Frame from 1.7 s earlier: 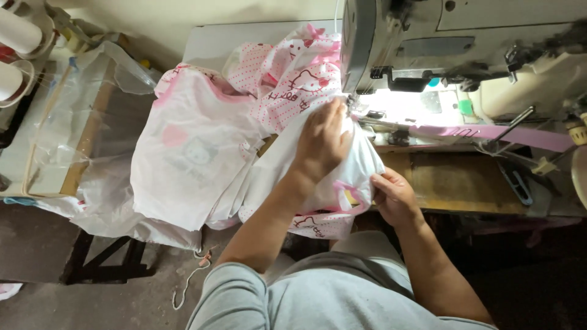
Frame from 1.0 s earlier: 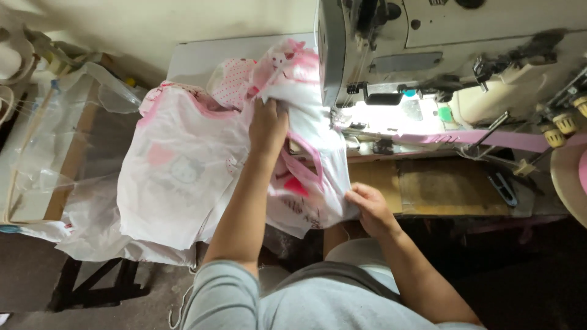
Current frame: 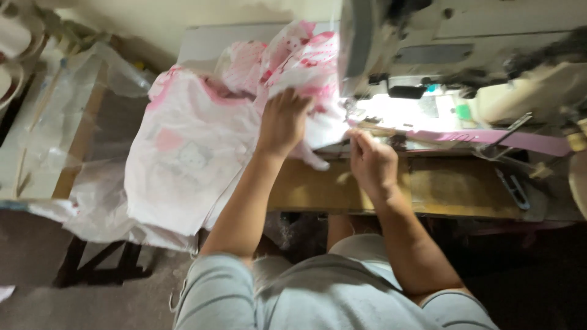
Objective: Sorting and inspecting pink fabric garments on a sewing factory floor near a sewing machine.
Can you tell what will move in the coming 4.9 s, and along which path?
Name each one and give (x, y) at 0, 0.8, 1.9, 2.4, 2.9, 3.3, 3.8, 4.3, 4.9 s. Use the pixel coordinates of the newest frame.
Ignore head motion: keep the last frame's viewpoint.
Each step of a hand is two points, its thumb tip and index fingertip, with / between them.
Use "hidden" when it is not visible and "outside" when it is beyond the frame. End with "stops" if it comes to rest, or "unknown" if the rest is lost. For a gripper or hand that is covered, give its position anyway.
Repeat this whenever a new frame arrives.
white and pink Hello Kitty shirt: (191, 151) (187, 149) (330, 181) (323, 172) (315, 149) (313, 138) (307, 106) (296, 94) (299, 92)
left hand: (306, 109)/(309, 108) (207, 187)/(213, 187) (341, 138)/(342, 116) (294, 142)/(297, 133) (312, 83)/(297, 66) (301, 194)/(323, 174) (296, 109)/(310, 106) (242, 171)/(238, 162) (167, 191)/(164, 193)
right hand: (352, 139)/(349, 136) (239, 158)/(224, 146) (372, 180)/(369, 181) (365, 200)/(358, 200) (351, 182)/(347, 186) (359, 191)/(360, 166) (351, 144)/(345, 138) (299, 138)/(295, 127) (231, 148)/(225, 135)

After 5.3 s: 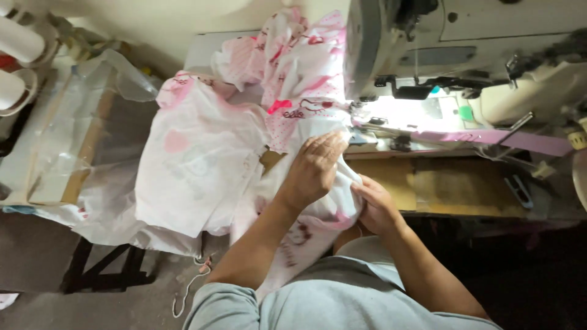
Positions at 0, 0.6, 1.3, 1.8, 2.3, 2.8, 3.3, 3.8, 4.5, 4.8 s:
white and pink Hello Kitty shirt: (307, 202) (335, 177) (326, 155) (320, 142) (313, 114) (307, 105) (309, 112) stops
white and pink Hello Kitty shirt: (200, 156) (200, 156) (200, 156) (200, 156) (200, 156) (200, 156) (199, 153) (200, 152) (327, 200) (338, 185)
left hand: (334, 158)/(347, 141) (344, 141)/(345, 121) (303, 99)/(297, 92) (313, 190)/(324, 172) (307, 115)/(316, 109) (242, 184)/(239, 170) (217, 196)/(221, 196) (213, 192)/(212, 193) (339, 154)/(346, 134) (349, 146)/(353, 129)
right hand: (352, 183)/(347, 182) (376, 179)/(375, 181) (363, 189)/(359, 194) (361, 187)/(358, 165) (357, 145)/(351, 138) (298, 131)/(300, 128) (245, 167)/(237, 151) (242, 166)/(237, 153) (358, 189)/(353, 182) (375, 184)/(370, 181)

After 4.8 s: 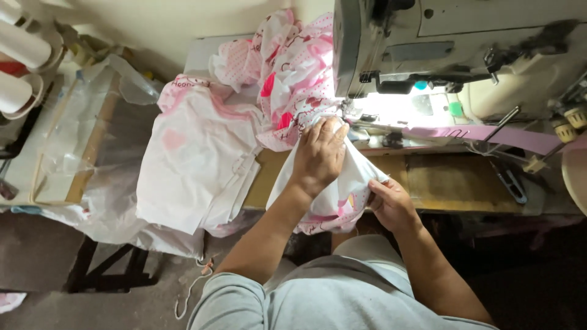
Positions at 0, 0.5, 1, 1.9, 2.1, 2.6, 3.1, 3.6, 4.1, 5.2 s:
white and pink Hello Kitty shirt: (330, 179) (330, 172) (319, 152) (308, 137) (301, 123) (290, 111) (292, 109) (292, 109) (292, 109) hidden
white and pink Hello Kitty shirt: (197, 154) (197, 154) (197, 154) (197, 154) (197, 154) (197, 154) (193, 153) (300, 195) (321, 177) (314, 151)
left hand: (342, 142)/(345, 125) (304, 175)/(308, 168) (304, 94)/(287, 81) (302, 164)/(321, 156) (300, 123)/(308, 121) (252, 172)/(248, 156) (197, 196)/(199, 201) (320, 151)/(328, 133) (339, 135)/(338, 114) (295, 103)/(293, 88)
right hand: (368, 178)/(363, 176) (364, 189)/(363, 193) (358, 186)/(355, 190) (360, 169)/(359, 152) (353, 144)/(346, 136) (292, 138)/(284, 125) (229, 164)/(224, 149) (337, 184)/(332, 178) (372, 173)/(367, 173) (348, 170)/(348, 176)

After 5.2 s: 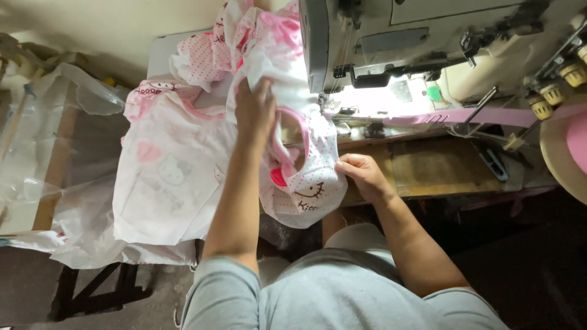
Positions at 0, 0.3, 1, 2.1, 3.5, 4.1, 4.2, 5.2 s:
white and pink Hello Kitty shirt: (298, 147) (299, 152) (294, 150) (264, 94) (264, 94) (264, 94) (264, 94) hidden
white and pink Hello Kitty shirt: (174, 163) (174, 163) (174, 163) (172, 159) (304, 175) (301, 168) (298, 162) (292, 139)
left hand: (273, 97)/(270, 81) (307, 198)/(316, 163) (279, 180)/(299, 165) (193, 206)/(195, 203) (327, 132)/(313, 101) (289, 138)/(271, 114) (291, 126)/(269, 102) (272, 171)/(282, 148)
right hand: (336, 163)/(336, 169) (339, 171)/(343, 163) (342, 167)/(340, 151) (221, 177)/(209, 172) (353, 170)/(349, 169) (350, 192)/(347, 197) (346, 191)/(344, 196) (340, 157)/(340, 137)

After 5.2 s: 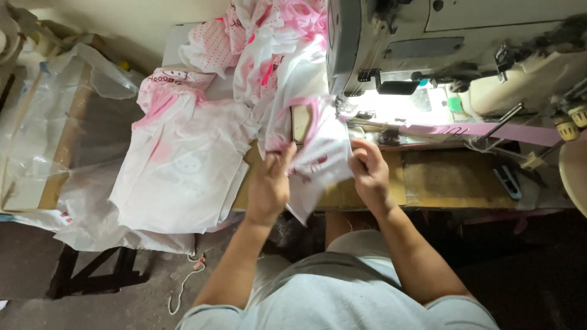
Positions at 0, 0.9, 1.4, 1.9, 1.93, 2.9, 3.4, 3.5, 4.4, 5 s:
white and pink Hello Kitty shirt: (305, 138) (287, 98) (287, 98) (287, 98) (287, 98) hidden hidden hidden hidden hidden
white and pink Hello Kitty shirt: (182, 156) (167, 158) (178, 174) (305, 187) (306, 185) (312, 155) (314, 147) (309, 147) (283, 112) (284, 100)
left hand: (281, 169)/(294, 146) (216, 178)/(219, 177) (187, 173)/(175, 171) (333, 147)/(328, 122) (335, 147)/(327, 120) (292, 115)/(282, 111) (291, 126)/(271, 100) (304, 178)/(284, 145) (277, 140)/(273, 119) (207, 203)/(208, 207)
right hand: (351, 160)/(353, 140) (244, 166)/(232, 164) (260, 161)/(256, 140) (358, 188)/(355, 189) (361, 187)/(357, 189) (355, 193)/(353, 198) (354, 181)/(350, 175) (355, 185)/(352, 162) (310, 144)/(304, 132) (221, 167)/(217, 159)

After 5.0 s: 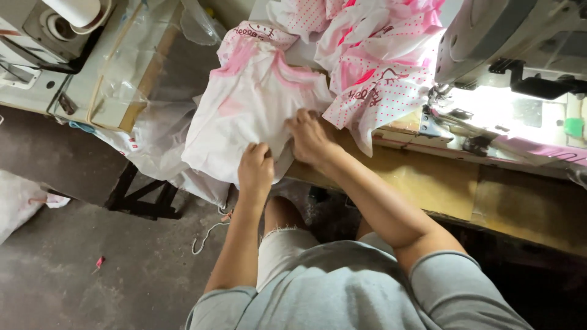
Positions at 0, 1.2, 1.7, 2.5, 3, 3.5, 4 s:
white and pink Hello Kitty shirt: (252, 108) (382, 164) (387, 152) (385, 134) (391, 95) (373, 89) (380, 82)
white and pink Hello Kitty shirt: hidden (258, 113) (258, 113) (258, 113) (258, 113) (249, 109) (246, 111)
left hand: (268, 159)/(267, 163) (419, 111)/(425, 92) (365, 130)/(358, 114) (370, 168)/(374, 123) (360, 89)/(384, 62) (276, 155)/(274, 146) (264, 161)/(259, 163)
right hand: (290, 128)/(289, 119) (447, 159)/(448, 151) (425, 194)/(420, 198) (422, 174)/(434, 155) (430, 134)/(425, 131) (346, 125)/(347, 125) (298, 126)/(293, 111)

